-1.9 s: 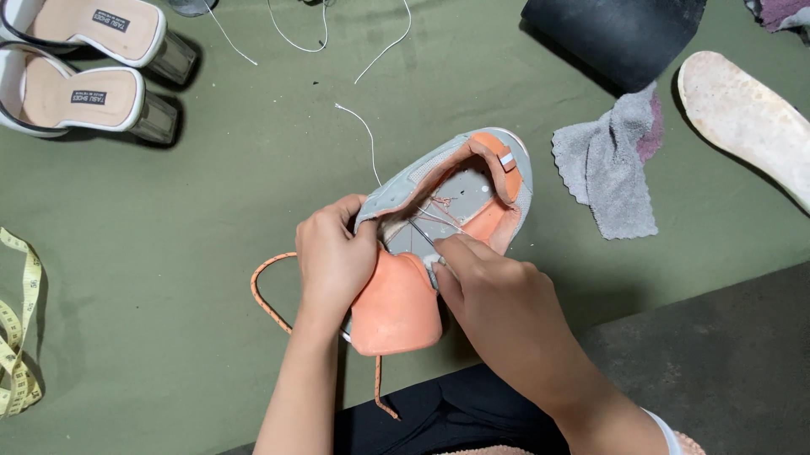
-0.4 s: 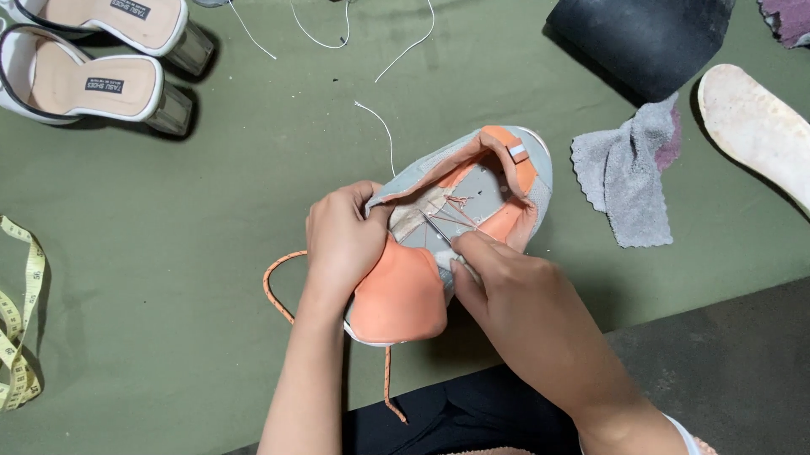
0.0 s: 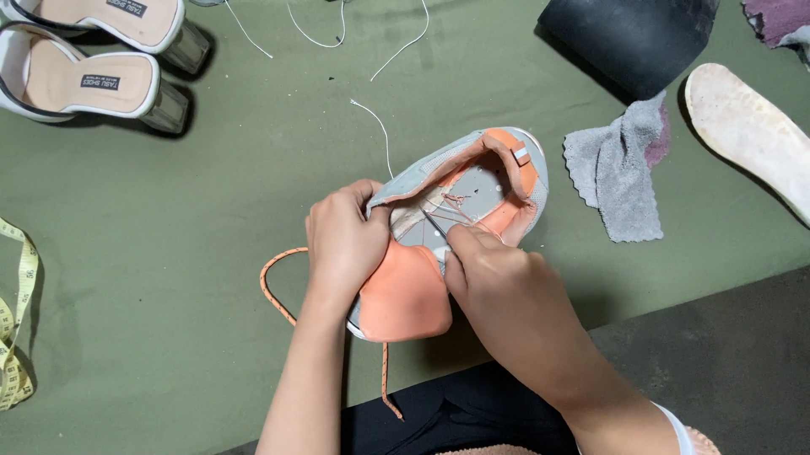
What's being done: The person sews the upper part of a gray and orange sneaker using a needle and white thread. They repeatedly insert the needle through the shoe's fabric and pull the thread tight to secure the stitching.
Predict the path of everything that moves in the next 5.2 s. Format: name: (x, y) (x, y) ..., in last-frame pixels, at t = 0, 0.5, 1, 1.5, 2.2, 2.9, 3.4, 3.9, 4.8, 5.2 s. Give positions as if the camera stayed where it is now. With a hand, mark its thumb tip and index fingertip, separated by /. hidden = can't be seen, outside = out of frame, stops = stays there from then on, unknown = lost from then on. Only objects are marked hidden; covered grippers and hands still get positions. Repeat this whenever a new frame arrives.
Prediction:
gray and orange sneaker: (445, 227) (445, 228) (448, 231) (450, 234) (463, 213) (460, 215) (474, 236) (471, 232) (415, 210) (416, 209)
wooden-handled needle awl: (443, 235) (444, 238) (445, 240) (445, 245) hidden hidden hidden hidden (412, 215) (412, 215)
left hand: (373, 209)/(395, 209) (371, 214)/(395, 207) (374, 216)/(396, 207) (390, 243)/(399, 217) (407, 261)/(429, 238) (409, 256)/(422, 244) (441, 280)/(455, 272) (443, 261)/(448, 268) (348, 193)/(359, 185) (348, 194)/(359, 184)
right hand: (472, 254)/(479, 277) (472, 257)/(476, 276) (467, 258)/(469, 270) (461, 258)/(462, 272) (452, 302)/(463, 275) (466, 330)/(463, 307) unknown

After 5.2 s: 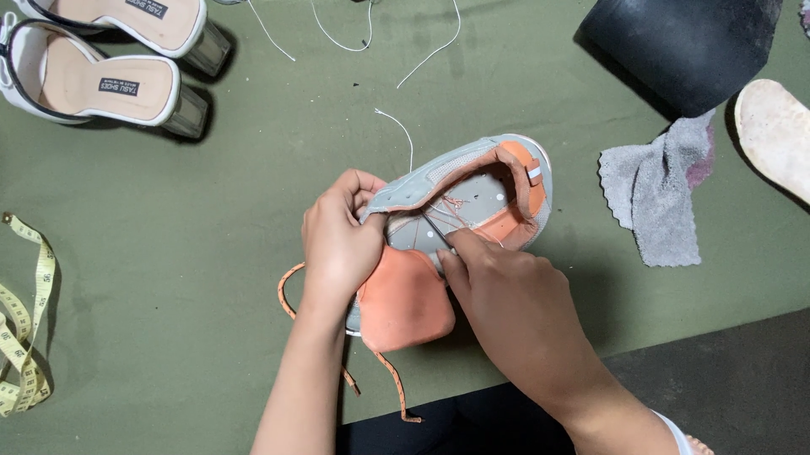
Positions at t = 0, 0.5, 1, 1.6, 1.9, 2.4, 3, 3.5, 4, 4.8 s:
gray and orange sneaker: (445, 231) (446, 233) (501, 275) (496, 258) (483, 241) (445, 214) (435, 215) (449, 228) (489, 240) (486, 240)
white stitching thread: (408, 136) (408, 136) (408, 136) (408, 136) (408, 136) (408, 136) (408, 136) (408, 136) (408, 136) (391, 167)
left hand: (375, 213)/(386, 203) (383, 217)/(397, 209) (441, 309)/(455, 287) (437, 301)/(453, 278) (412, 262)/(434, 254) (376, 212)/(395, 224) (376, 223)/(392, 222) (376, 231)/(395, 232) (432, 264)/(427, 232) (410, 233)/(421, 234)
right hand: (450, 255)/(470, 275) (448, 251)/(466, 273) (470, 295)/(473, 278) (464, 279)/(469, 272) (464, 280)/(472, 280) (442, 240)/(456, 251) (437, 236)/(423, 243) (442, 247)/(457, 266) (507, 285)/(527, 295) (519, 282)/(549, 307)

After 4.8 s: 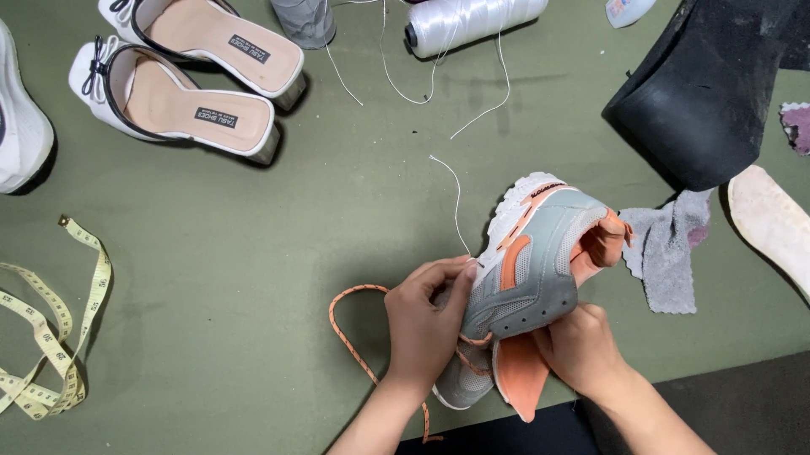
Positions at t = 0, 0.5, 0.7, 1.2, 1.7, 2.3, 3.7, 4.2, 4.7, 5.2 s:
gray and orange sneaker: (521, 278) (516, 275) (511, 275) (515, 277) (508, 274) (504, 276) (510, 252) (516, 253) stops
white stitching thread: (457, 212) (459, 208) (458, 206) (456, 209) (458, 207) (476, 193) (476, 193) (476, 193) (476, 193) (547, 264)
left hand: (471, 271)/(477, 272) (449, 257)/(456, 265) (433, 254)/(444, 264) (454, 277)/(457, 272) (441, 272)/(446, 269) (486, 316)/(453, 285) (455, 229)/(462, 223) (458, 229)/(462, 221) (462, 226)/(466, 218) (453, 236)/(470, 221)
right hand: (540, 316)/(566, 341) (541, 306)/(567, 326) (535, 303)/(559, 321) (545, 315)/(563, 335) (516, 307)/(542, 328) (514, 324)/(520, 321) (548, 270)/(545, 266) (554, 271)/(551, 262) (576, 282)/(566, 271) (604, 306)/(602, 293)

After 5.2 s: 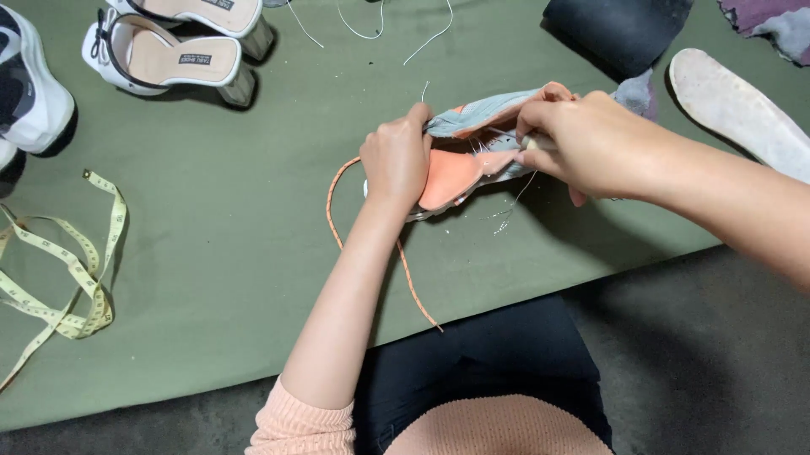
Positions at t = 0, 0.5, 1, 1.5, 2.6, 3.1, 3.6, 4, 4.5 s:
gray and orange sneaker: (466, 152) (469, 164) (469, 179) (469, 179) (474, 176) (472, 181) stops
wooden-handled needle awl: (528, 143) (549, 167) (550, 187) (619, 193) (622, 183) stops
white stitching thread: (487, 149) (428, 116) (428, 124) (413, 160) (319, 169) stops
left hand: (409, 145)/(422, 130) (420, 131)/(426, 150) (405, 170)/(405, 179) (391, 164)/(387, 165) (457, 150)/(455, 178) (459, 151)/(457, 167) (469, 141)/(466, 149) (479, 147)/(469, 151) (474, 155)/(461, 158)
right hand: (526, 158)/(528, 154) (540, 189)/(535, 172) (538, 204)/(536, 172) (592, 182)/(608, 162) (531, 189)/(524, 171) (503, 180)/(510, 174) (489, 167)/(506, 170) (488, 164)/(504, 168) (486, 160)/(496, 169)

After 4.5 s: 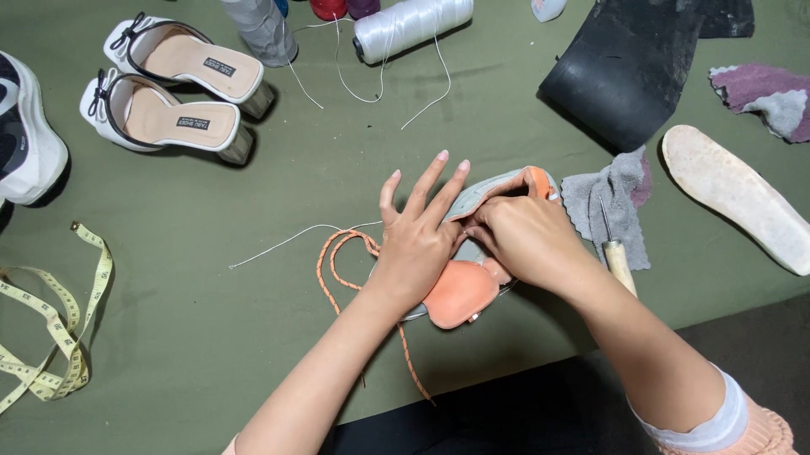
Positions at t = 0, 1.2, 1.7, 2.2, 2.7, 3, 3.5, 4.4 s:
gray and orange sneaker: (466, 248) (475, 253) (478, 253) (476, 259) (463, 253) (467, 251) (466, 250) (482, 249)
white stitching thread: (308, 229) (317, 229) (313, 232) (307, 235) (290, 245) (297, 243) (289, 257) (407, 216)
left hand: (468, 226)/(455, 229) (455, 236)/(452, 234) (455, 230)/(454, 233) (459, 239)/(448, 244) (425, 215)/(437, 215) (423, 212)/(422, 221) (422, 211)/(416, 222) (364, 225)/(357, 241)
right hand: (480, 232)/(491, 240) (483, 230)/(486, 239) (480, 238)/(478, 230) (467, 253)/(473, 251) (494, 294)/(507, 309) (491, 350)/(499, 349) (460, 354)/(473, 352) (566, 333)/(546, 353)

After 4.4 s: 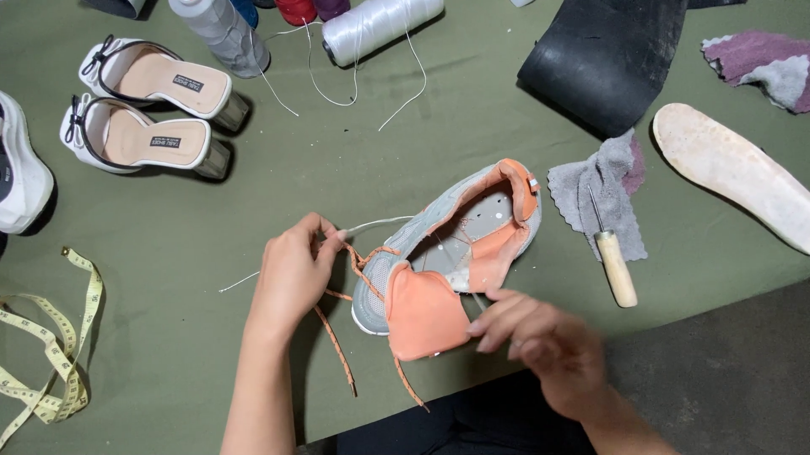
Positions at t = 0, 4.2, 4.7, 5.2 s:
gray and orange sneaker: (445, 255) (513, 302) (507, 300) (438, 256)
white stitching thread: (373, 224) (299, 354) (306, 354) (415, 247)
left hand: (338, 234)/(333, 250) (469, 295)/(459, 300) (464, 293)/(457, 297) (390, 215)/(388, 229)
right hand: (533, 340)/(517, 361) (530, 428)/(547, 385) (521, 353)/(531, 360) (431, 279)/(436, 297)

